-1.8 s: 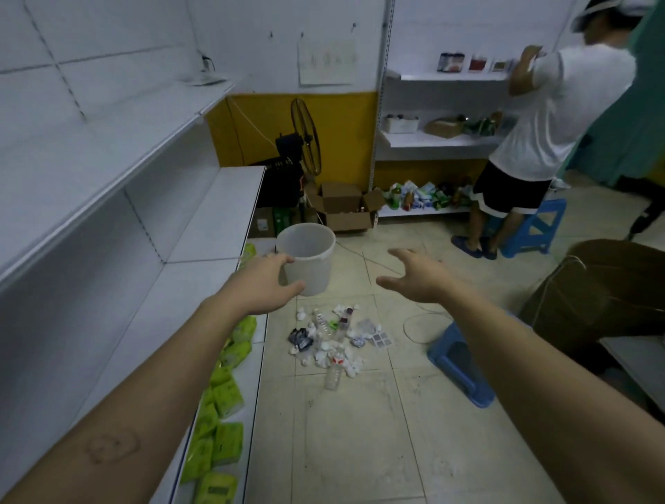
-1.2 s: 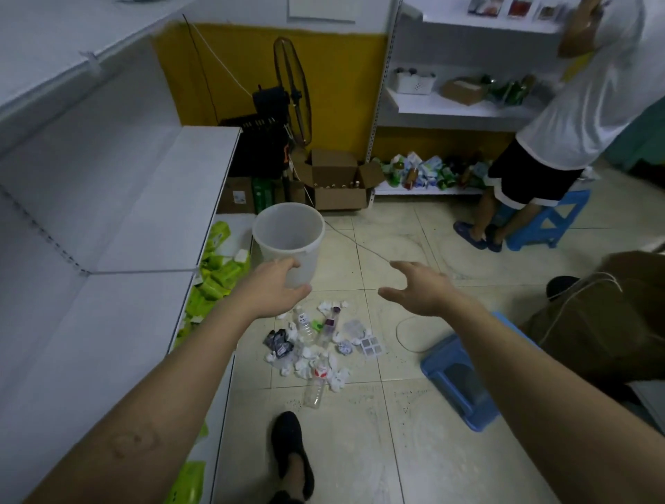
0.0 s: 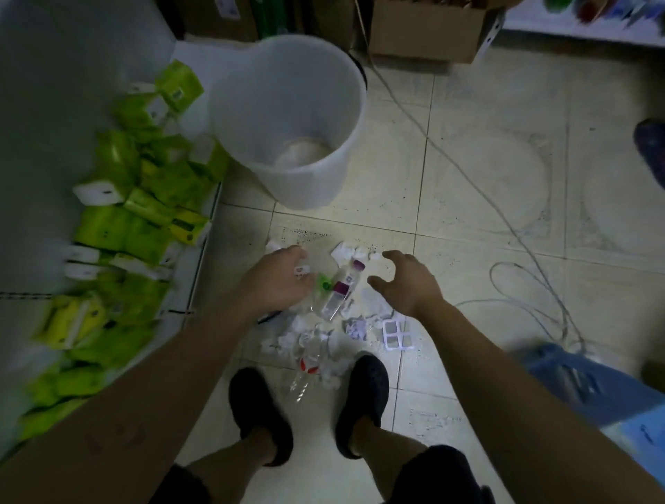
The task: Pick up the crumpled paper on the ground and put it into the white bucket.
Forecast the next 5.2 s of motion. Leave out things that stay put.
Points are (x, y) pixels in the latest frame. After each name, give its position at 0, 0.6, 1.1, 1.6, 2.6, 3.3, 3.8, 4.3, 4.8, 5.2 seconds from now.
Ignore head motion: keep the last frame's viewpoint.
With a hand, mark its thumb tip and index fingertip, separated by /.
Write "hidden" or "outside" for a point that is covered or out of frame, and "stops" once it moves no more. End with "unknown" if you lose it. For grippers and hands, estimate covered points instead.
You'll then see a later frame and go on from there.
crumpled white paper: (342, 253) (342, 253) (337, 252) (331, 251) hidden (269, 139) hidden hidden hidden hidden
crumpled white paper: (374, 257) (374, 257) (381, 260) hidden hidden (308, 142) hidden hidden hidden hidden
left hand: (317, 275)/(307, 254) (329, 265)/(332, 248) (328, 259)/(334, 252) (326, 253)/(330, 255) (257, 188)/(253, 200) (274, 150)/(263, 117) (282, 221)/(282, 211) (272, 267)/(271, 248) (275, 257)/(275, 250) (278, 246)/(281, 242)
right hand: (368, 277)/(386, 251) (351, 261)/(359, 247) (376, 267)/(378, 254) (367, 269)/(372, 258) (321, 187)/(321, 198) (298, 154)/(295, 119) (310, 193)/(331, 161) (345, 264)/(354, 248) (350, 256)/(357, 245) (345, 247)/(348, 242)

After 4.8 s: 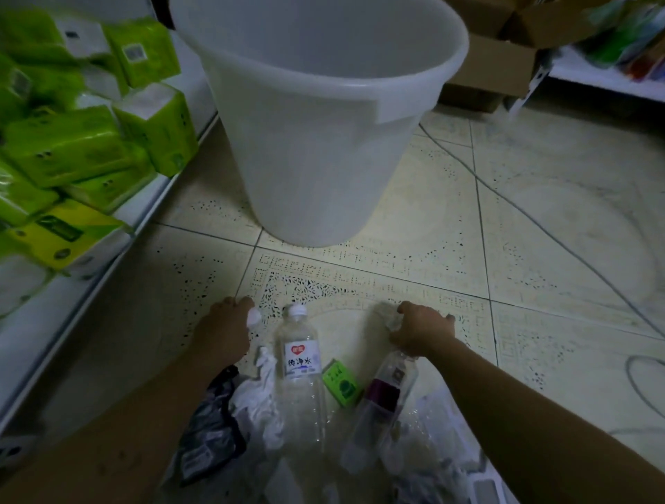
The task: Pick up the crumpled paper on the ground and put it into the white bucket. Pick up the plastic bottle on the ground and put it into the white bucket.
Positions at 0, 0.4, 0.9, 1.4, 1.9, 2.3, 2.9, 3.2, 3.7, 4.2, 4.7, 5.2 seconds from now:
crumpled white paper: (253, 317) (265, 291) (258, 232) (246, 140) outside (299, 65) hidden hidden hidden hidden hidden hidden
clear bottle with white cap: (301, 374) (301, 374) (301, 374) (301, 374) (301, 374) (301, 374) (301, 374) (301, 374) (303, 367) (310, 373) (338, 299) outside
clear bottle with purple cap: (379, 405) (379, 405) (379, 405) (379, 405) (379, 405) (379, 405) (379, 405) (379, 405) (384, 424) (376, 434) (431, 327) (629, 57)
left hand: (247, 321)/(249, 309) (258, 298)/(264, 291) (287, 240)/(280, 269) (334, 60)/(311, 114) outside (295, 36)/outside (322, 238)/(315, 203) (318, 349)/(299, 308) (338, 410)/(305, 339) (342, 403)/(301, 333) (332, 336)/(325, 257) (399, 123)/outside
right hand: (389, 329)/(400, 310) (379, 311)/(383, 304) (364, 247)/(366, 278) (416, 120)/(386, 137) (386, 12)/(367, 20) (353, 50)/outside (358, 205)/(379, 131) (361, 326)/(380, 277) (373, 387)/(400, 380) (349, 394)/(399, 354) (389, 301)/(434, 262) (528, 55)/(573, 39)

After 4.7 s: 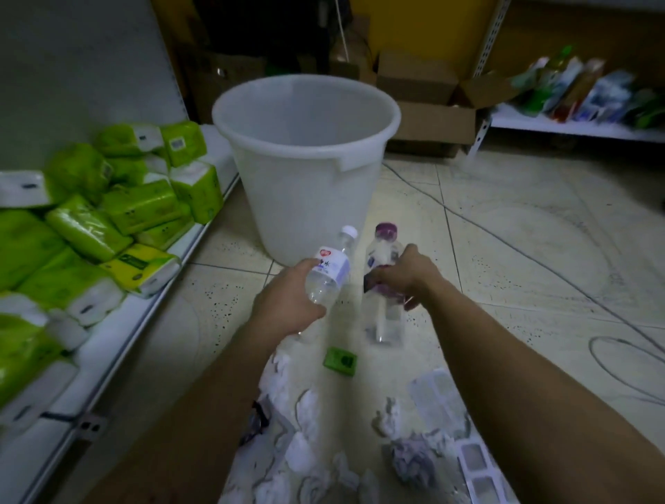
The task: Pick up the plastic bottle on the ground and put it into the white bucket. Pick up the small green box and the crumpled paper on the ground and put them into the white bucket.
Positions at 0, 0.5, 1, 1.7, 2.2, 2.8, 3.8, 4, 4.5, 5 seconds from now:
clear bottle with white cap: (325, 276) (355, 74) (266, 24) hidden hidden hidden hidden hidden hidden hidden
clear bottle with purple cap: (383, 285) (440, 71) (326, 13) hidden hidden hidden hidden hidden hidden hidden
small green box: (340, 362) (340, 362) (340, 362) (340, 362) (340, 362) (329, 348) (329, 226) (330, 156) (343, 78) hidden
crumpled white paper: (276, 379) (276, 379) (276, 379) (276, 379) (281, 370) (284, 390) (274, 208) (252, 118) (261, 40) hidden
left hand: (325, 309)/(317, 258) (342, 166)/(333, 98) (284, 76)/(253, 63) (288, 250)/(285, 219) (280, 395)/(283, 356) (282, 396)/(281, 384) (294, 220)/(290, 238) (283, 146)/(256, 176) (285, 109)/(276, 84) (305, 148)/(296, 104)
right hand: (364, 285)/(397, 259) (398, 129)/(429, 118) (336, 67)/(345, 93) (339, 257)/(356, 231) (347, 391)/(355, 359) (337, 388)/(325, 348) (325, 247)/(331, 213) (325, 186)/(343, 158) (344, 104)/(353, 97) (336, 138)/(346, 101)

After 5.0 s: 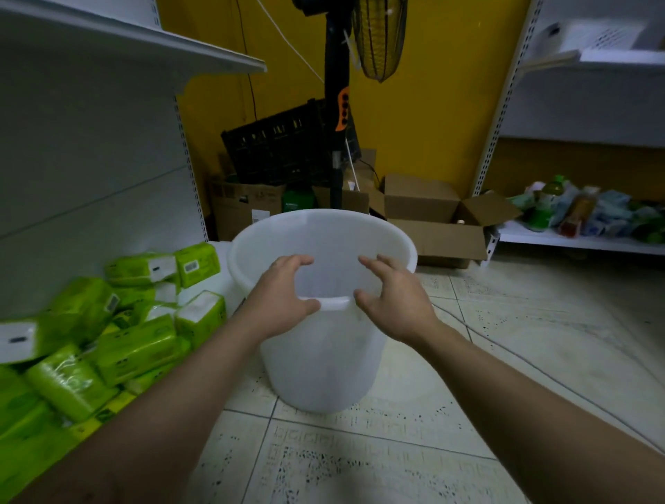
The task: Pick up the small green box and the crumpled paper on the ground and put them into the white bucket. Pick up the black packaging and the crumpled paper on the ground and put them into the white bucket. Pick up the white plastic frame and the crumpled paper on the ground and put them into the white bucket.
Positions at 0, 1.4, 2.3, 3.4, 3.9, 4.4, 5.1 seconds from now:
black plastic packaging: hidden outside outside (328, 278) hidden hidden hidden
crumpled white paper: hidden outside (337, 454) (360, 273) hidden hidden hidden
left hand: (320, 298)/(311, 254) outside (269, 432)/(272, 412) (318, 264)/(297, 247) (320, 398)/(306, 360) outside outside
right hand: (353, 289)/(362, 250) outside (346, 433)/(345, 432) (347, 285)/(352, 253) (336, 397)/(350, 326) outside outside

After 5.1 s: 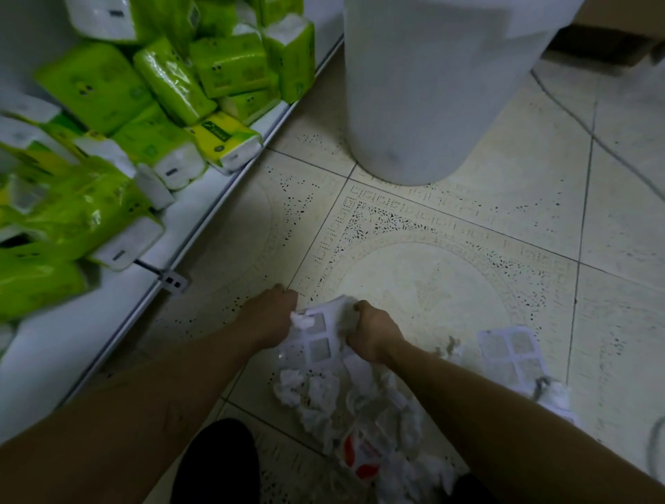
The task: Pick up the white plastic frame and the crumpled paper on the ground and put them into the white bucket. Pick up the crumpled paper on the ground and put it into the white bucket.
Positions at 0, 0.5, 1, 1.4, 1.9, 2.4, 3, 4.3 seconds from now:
white plastic frame: (308, 341) (355, 299) (401, 177) outside outside outside hidden hidden
white plastic frame: (339, 320) (377, 289) (445, 188) outside outside outside hidden hidden
crumpled white paper: (301, 320) (350, 261) (402, 155) outside outside hidden hidden hidden
crumpled white paper: (359, 371) (359, 371) (359, 371) hidden hidden hidden hidden (375, 341)
left hand: (290, 317)/(289, 310) (341, 256)/(338, 259) (381, 165)/(372, 173) outside outside outside outside (320, 363)/(326, 339)
right hand: (349, 329)/(353, 318) (384, 297)/(385, 300) (465, 184)/(462, 199) outside outside outside outside (371, 353)/(379, 303)

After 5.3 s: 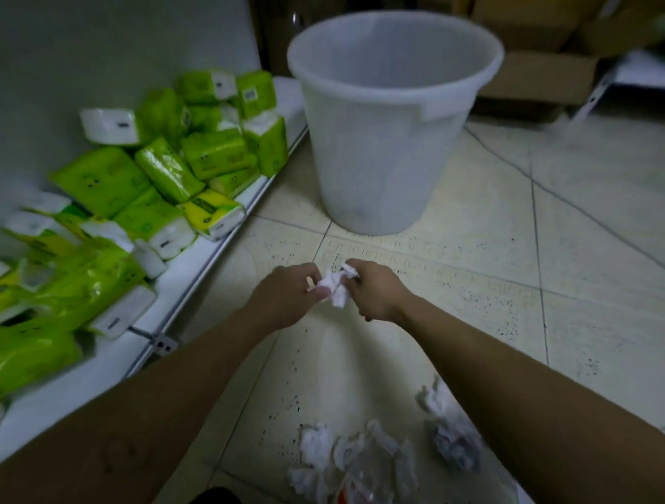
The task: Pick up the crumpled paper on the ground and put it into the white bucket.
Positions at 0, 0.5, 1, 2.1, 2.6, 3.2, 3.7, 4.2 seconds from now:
crumpled white paper: (323, 285) (371, 58) (384, 9) hidden hidden hidden hidden hidden
crumpled white paper: (342, 285) (396, 71) (431, 41) hidden hidden hidden hidden hidden
crumpled white paper: (381, 436) (381, 436) (381, 436) (381, 436) (376, 428) (370, 419) (370, 281) (359, 93)
crumpled white paper: (434, 397) (434, 397) (434, 397) (434, 397) (429, 394) (409, 385) (396, 275) (415, 102)
left hand: (329, 288)/(318, 290) (374, 70)/(370, 67) (377, 24)/(373, 19) (407, 346)/(405, 323) (371, 410)/(399, 405) (370, 402)/(368, 405) (366, 284)/(369, 264) (357, 102)/(349, 111)
right hand: (348, 278)/(345, 285) (414, 49)/(396, 36) (438, 56)/(442, 50) (432, 352)/(433, 319) (428, 410)/(429, 368) (406, 384)/(412, 372) (392, 280)/(399, 273) (402, 108)/(410, 99)

